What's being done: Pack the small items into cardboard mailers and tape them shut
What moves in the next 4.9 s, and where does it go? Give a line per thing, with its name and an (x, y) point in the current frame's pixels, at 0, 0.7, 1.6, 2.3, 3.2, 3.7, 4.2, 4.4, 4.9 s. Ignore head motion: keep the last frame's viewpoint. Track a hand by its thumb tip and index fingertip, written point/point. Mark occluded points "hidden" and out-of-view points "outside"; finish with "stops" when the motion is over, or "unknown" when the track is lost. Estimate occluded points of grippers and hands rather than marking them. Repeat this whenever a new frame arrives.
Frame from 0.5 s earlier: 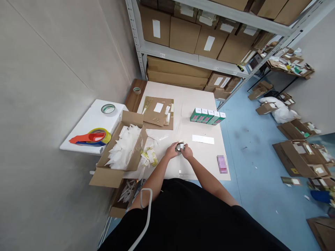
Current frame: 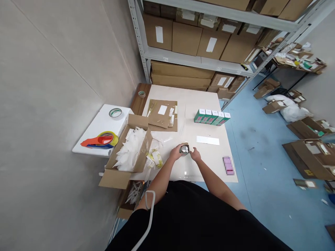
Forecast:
small green and white carton: (185, 150) (183, 150) (183, 150) (190, 152) (199, 152) stops
cream bottle with silver lid: (184, 149) (183, 149) (184, 146) hidden (205, 129) (205, 122) (203, 125) (201, 127) (197, 136)
left hand: (183, 155)/(183, 145) (183, 155)/(183, 145) (184, 153)/(182, 144) (189, 150)/(184, 136) (212, 125)/(194, 105) (211, 120)/(190, 103) (207, 120)/(192, 105) (206, 121)/(190, 105) (201, 135)/(200, 122)

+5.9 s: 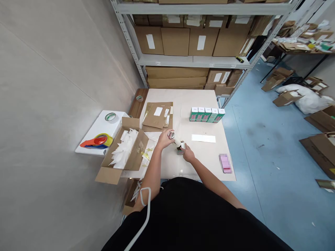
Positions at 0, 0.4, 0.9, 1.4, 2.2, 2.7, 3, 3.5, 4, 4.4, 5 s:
small green and white carton: (181, 149) (181, 149) (181, 150) (180, 150) (181, 149) (180, 148) (180, 148) (181, 148) (181, 148) (171, 141) (164, 140)
cream bottle with silver lid: (174, 138) (175, 139) (175, 139) (179, 141) (181, 146) hidden hidden hidden hidden hidden hidden
left hand: (174, 140)/(175, 131) (175, 141)/(176, 132) (174, 142)/(175, 133) (177, 144)/(181, 136) (181, 148)/(180, 141) (178, 144)/(179, 141) (177, 148)/(179, 141) (178, 149)/(180, 145) (179, 151)/(182, 146) (167, 145)/(170, 137) (160, 140)/(157, 133)
right hand: (184, 154)/(180, 147) (186, 153)/(182, 147) (187, 147)/(185, 145) (188, 146)/(186, 142) (187, 146)/(186, 144) (183, 154)/(180, 148) (184, 152)/(185, 146) (184, 150)/(183, 147) (183, 151)/(183, 147) (172, 145)/(171, 139) (169, 143)/(167, 136)

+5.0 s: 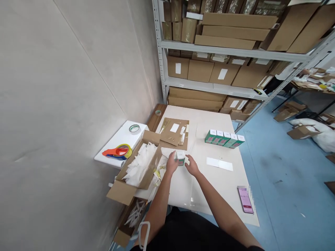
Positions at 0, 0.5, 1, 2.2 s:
orange and blue tape dispenser: (118, 152) (118, 152) (118, 152) (157, 153)
left hand: (178, 159)/(176, 151) (176, 165)/(173, 157) (135, 169)/(131, 160) (130, 156)/(128, 148)
right hand: (186, 164)/(185, 156) (192, 170)/(189, 162) (154, 166)/(152, 157) (160, 161)/(159, 156)

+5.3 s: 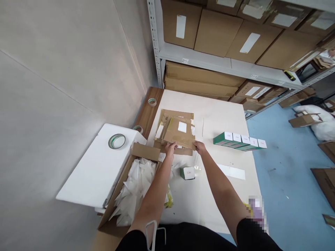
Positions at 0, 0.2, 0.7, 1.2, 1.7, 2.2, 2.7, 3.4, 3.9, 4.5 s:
brown cardboard mailer box: (180, 132) (188, 135) (212, 147) (226, 191) (219, 208) (229, 210) (222, 205) (216, 205) (216, 208) (217, 212)
left hand: (177, 141)/(174, 144) (175, 143)/(173, 141) (195, 163)/(192, 153) (220, 222)/(212, 206) (222, 224)/(216, 216) (217, 196)/(204, 183) (217, 196)/(204, 181) (209, 211)/(197, 190) (211, 216)/(201, 194) (208, 214)/(204, 207)
right hand: (193, 142)/(195, 141) (202, 145)/(204, 142) (235, 172)/(234, 162) (244, 214)/(240, 202) (224, 250)/(220, 222) (251, 239)/(243, 228) (246, 232)/(239, 224) (234, 222)/(234, 203) (231, 229)/(229, 208) (232, 223)/(235, 207)

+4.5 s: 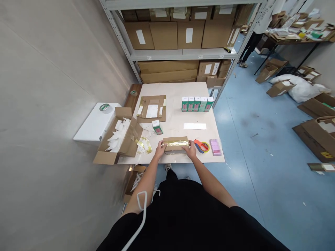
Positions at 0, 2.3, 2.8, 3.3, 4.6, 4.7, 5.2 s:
orange and blue tape dispenser: (202, 146) (200, 148) (202, 148) (201, 151) (185, 141) stops
brown cardboard mailer box: (176, 145) (173, 142) (169, 148) (177, 143) (183, 145) stops
left hand: (166, 143)/(164, 142) (166, 139)/(163, 137) (160, 143)/(157, 141) (168, 139)/(164, 137) (179, 132)/(178, 133) (181, 133)/(179, 132) (182, 134)/(180, 133)
right hand: (183, 146)/(188, 140) (196, 153)/(199, 149) (196, 153)/(200, 149) (195, 151)/(196, 150) (184, 146)/(188, 145) stops

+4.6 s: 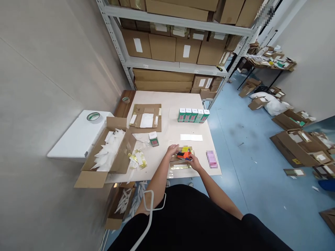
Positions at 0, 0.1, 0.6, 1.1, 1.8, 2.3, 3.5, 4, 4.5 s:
orange and blue tape dispenser: (184, 154) (184, 154) (185, 154) (185, 153) (183, 152) (183, 152) (176, 152) (176, 152) (189, 151)
left hand: (180, 145)/(177, 146) (181, 146)/(178, 145) (183, 147)/(180, 146) (181, 146)/(180, 143) (175, 146)/(173, 144) (169, 147)/(167, 148) unknown
right hand: (185, 160)/(189, 159) (186, 160)/(189, 159) (186, 161)/(189, 160) (187, 160)/(189, 158) (186, 158)/(187, 157) (184, 152)/(185, 150) (176, 152)/(181, 152) (176, 153)/(181, 151) (188, 152)/(193, 150)

